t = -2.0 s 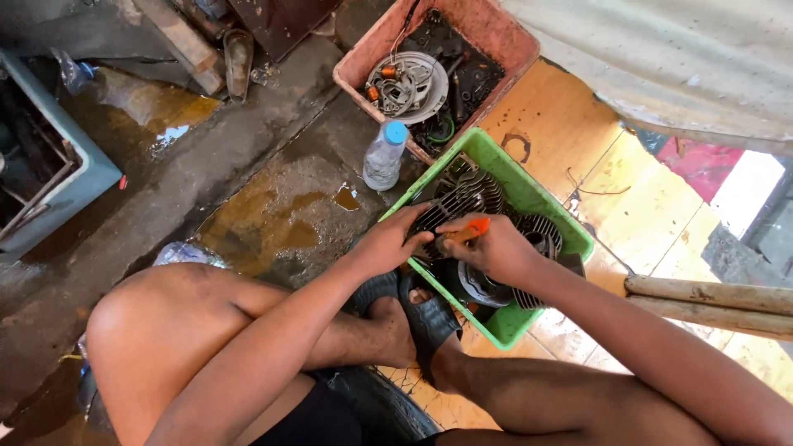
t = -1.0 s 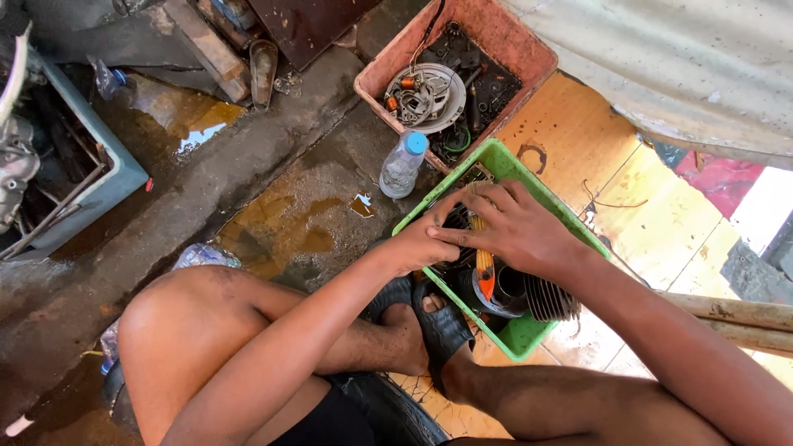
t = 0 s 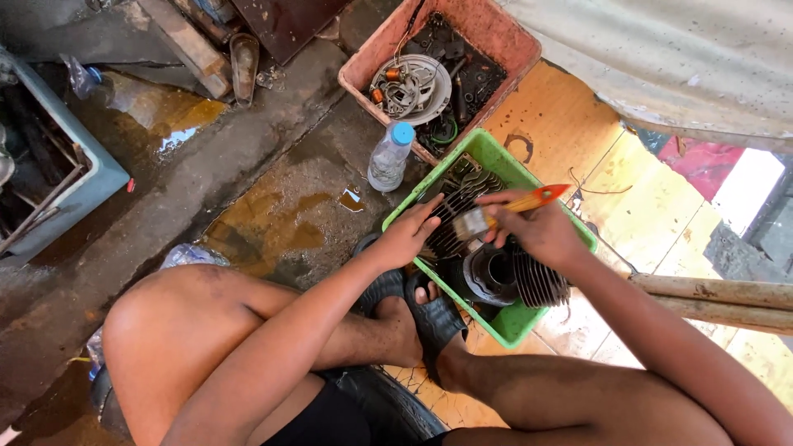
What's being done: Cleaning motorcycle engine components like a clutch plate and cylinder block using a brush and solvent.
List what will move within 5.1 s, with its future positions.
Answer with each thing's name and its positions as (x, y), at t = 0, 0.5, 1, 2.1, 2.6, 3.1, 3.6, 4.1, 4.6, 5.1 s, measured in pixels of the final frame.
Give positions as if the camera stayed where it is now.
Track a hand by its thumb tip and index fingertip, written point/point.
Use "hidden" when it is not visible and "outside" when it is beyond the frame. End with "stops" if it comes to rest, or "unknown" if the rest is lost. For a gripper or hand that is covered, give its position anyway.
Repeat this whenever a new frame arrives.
paintbrush with orange-tipped handle: (502, 211) (479, 215) (476, 228) (463, 221) (481, 218) (473, 224) (492, 217) (552, 187) (538, 236) (649, 224)
left hand: (439, 214)/(442, 190) (434, 217)/(438, 192) (436, 219)/(440, 193) (433, 219)/(440, 193) (436, 219)/(440, 193) (433, 219)/(438, 194) (435, 216)/(435, 194) (444, 216)/(439, 197) (453, 243)/(434, 199) (450, 245)/(436, 200)
right hand: (498, 213)/(485, 202) (466, 221)/(468, 220) (477, 235)/(477, 226) (450, 235)/(460, 235) (469, 226)/(476, 225) (457, 237)/(448, 229) (480, 219)/(472, 204) (540, 188)/(529, 173) (548, 237)/(530, 227) (623, 247)/(627, 215)

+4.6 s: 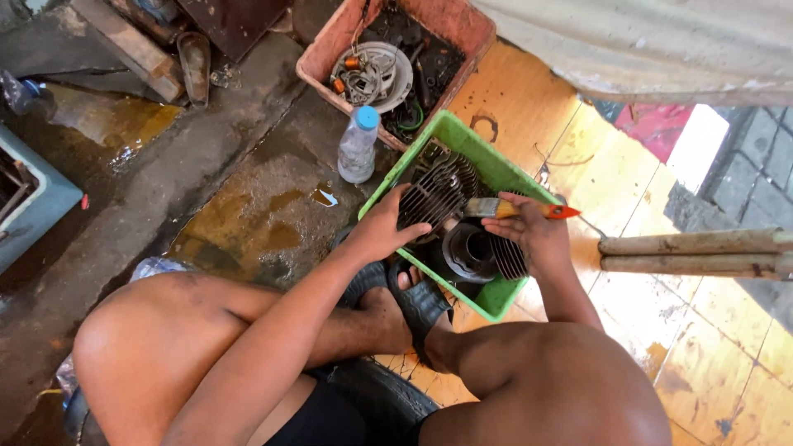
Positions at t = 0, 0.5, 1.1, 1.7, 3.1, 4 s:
paintbrush with orange-tipped handle: (511, 209) (610, 183) (500, 243) (494, 235) (482, 244) (471, 244)
right hand: (520, 209)/(502, 201) (589, 208)/(590, 177) (515, 255)/(501, 234) (500, 244)/(494, 220) (494, 244)/(482, 238) (504, 241)/(477, 239)

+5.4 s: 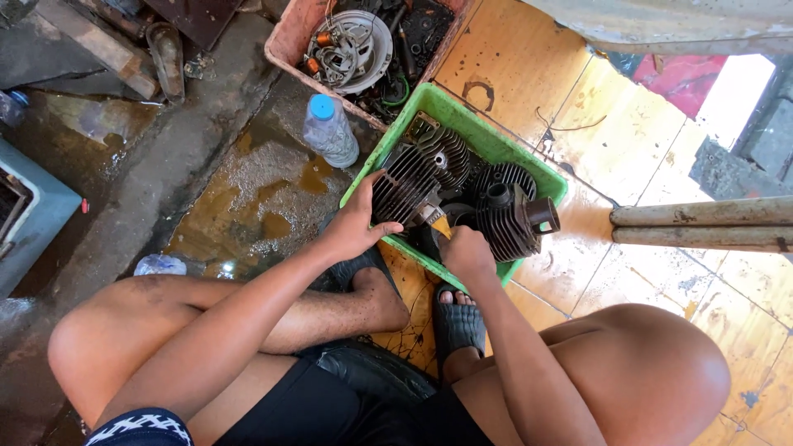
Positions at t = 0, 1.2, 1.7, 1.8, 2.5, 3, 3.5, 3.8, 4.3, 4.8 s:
right hand: (437, 242)/(446, 249) (445, 246)/(459, 254) (439, 247)/(451, 254) (440, 247)/(450, 254) (450, 251)/(458, 262) (452, 261)/(464, 268) (439, 244)/(449, 253) (440, 242)/(449, 246) (441, 241)/(450, 245) (443, 248)/(452, 253)

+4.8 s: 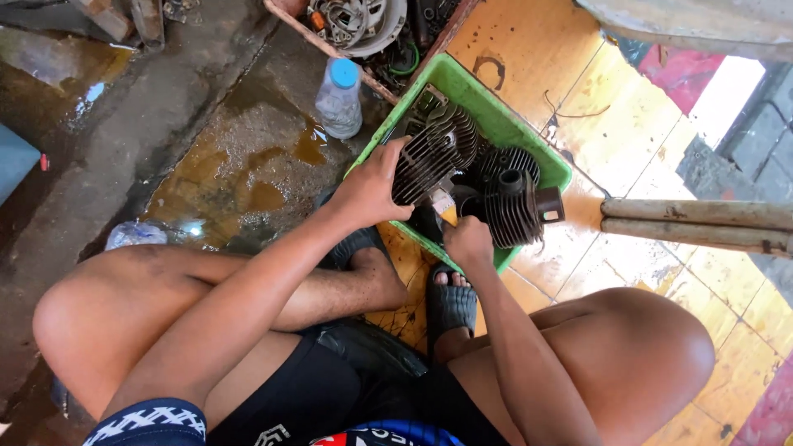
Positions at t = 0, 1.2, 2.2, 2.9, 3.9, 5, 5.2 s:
right hand: (445, 230)/(452, 236) (443, 221)/(451, 226) (449, 223)/(453, 230) (441, 220)/(452, 224) (443, 224)/(454, 228) (430, 224)/(444, 236) (422, 229)/(445, 233)

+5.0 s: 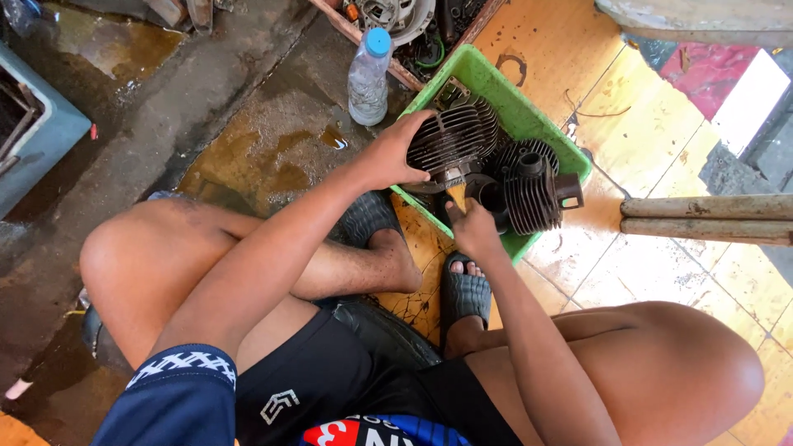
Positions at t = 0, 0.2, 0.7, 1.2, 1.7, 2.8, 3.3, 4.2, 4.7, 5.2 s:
paintbrush with orange-tipped handle: (457, 193) (456, 195) (458, 202) (417, 180) (417, 168) (410, 172) (410, 171) (404, 164) (402, 166) (400, 173)
dark finned cylinder block: (445, 149) (446, 147) (431, 149) (436, 137) (441, 130) (432, 140) stops
left hand: (434, 173)/(435, 106) (432, 174)/(436, 105) (422, 199)/(390, 164) (427, 201)/(412, 207) (409, 188)/(399, 197) (400, 184)/(395, 184) (401, 179)/(394, 179) (409, 173)/(400, 183) (396, 172)/(391, 188) (409, 182)/(396, 183)
right hand: (447, 205)/(461, 219) (440, 207)/(462, 213) (444, 173)/(442, 100) (423, 152)/(475, 102) (436, 126)/(460, 88) (453, 113)/(458, 94) stops

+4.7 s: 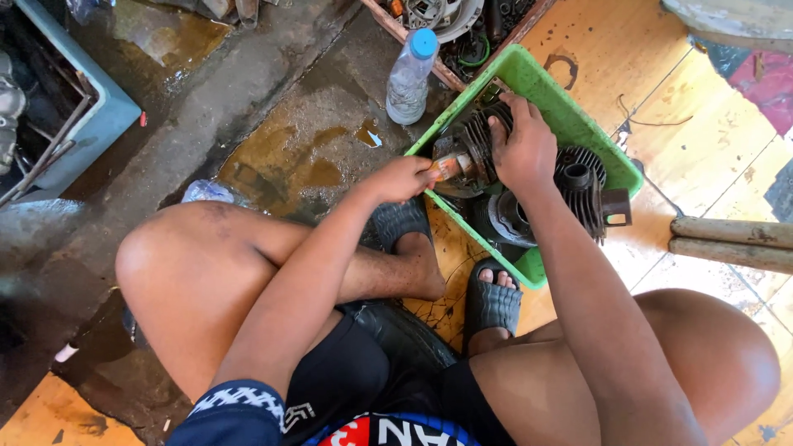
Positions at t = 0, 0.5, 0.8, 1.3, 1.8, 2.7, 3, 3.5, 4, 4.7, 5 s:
paintbrush with orange-tipped handle: (437, 171) (435, 178) (450, 174) (445, 190) (451, 182) (458, 171) (458, 174) (458, 178) (450, 188) (458, 179) (460, 182)
left hand: (431, 177)/(424, 193) (443, 188)/(430, 188) (459, 181)/(440, 200) (460, 181)/(464, 193) (454, 172)/(447, 198) (461, 181)/(452, 192) (464, 179)/(443, 194) (456, 164)/(447, 195) (460, 180)/(464, 193) (460, 176)/(449, 200) (458, 179)/(447, 200)

